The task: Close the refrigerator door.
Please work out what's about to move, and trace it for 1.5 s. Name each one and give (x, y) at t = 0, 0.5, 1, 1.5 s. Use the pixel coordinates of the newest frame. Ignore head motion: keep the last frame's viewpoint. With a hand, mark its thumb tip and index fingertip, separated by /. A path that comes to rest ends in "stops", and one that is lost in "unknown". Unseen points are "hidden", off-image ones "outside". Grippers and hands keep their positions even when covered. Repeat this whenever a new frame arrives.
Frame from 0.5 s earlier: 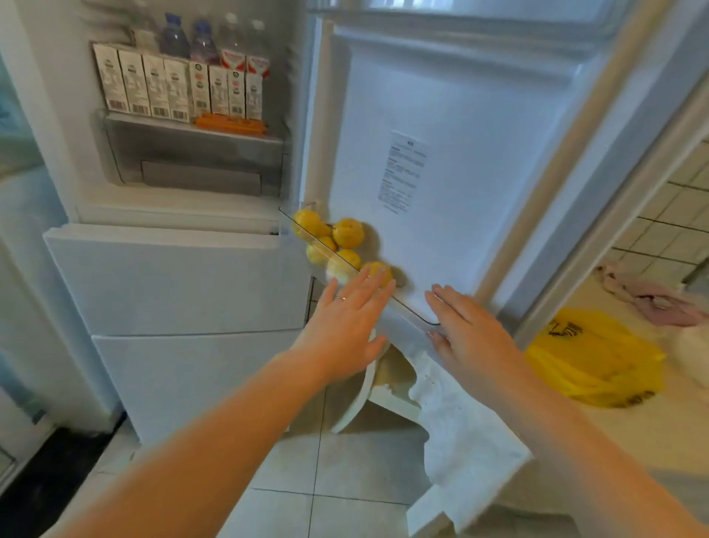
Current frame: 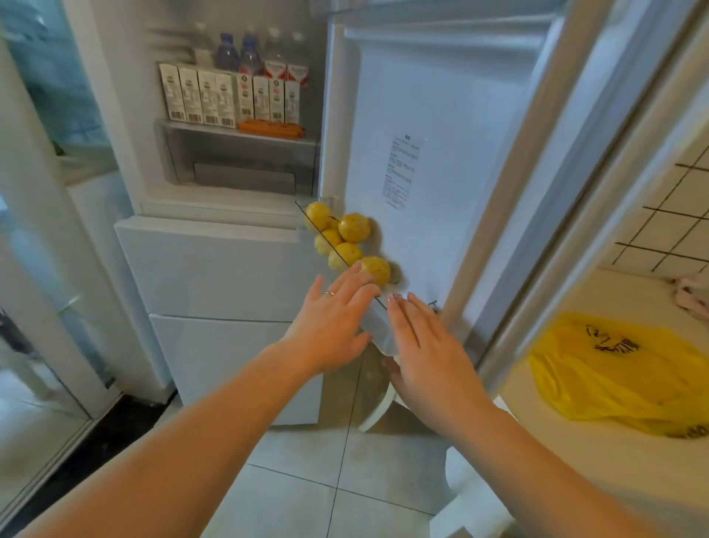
white refrigerator door: (476, 166) (373, 133) outside outside
left hand: (375, 329)/(381, 286) (235, 307)/(233, 248) (20, 140)/outside outside
right hand: (388, 368)/(394, 307) (223, 371)/(212, 289) (81, 126)/outside (72, 68)/outside

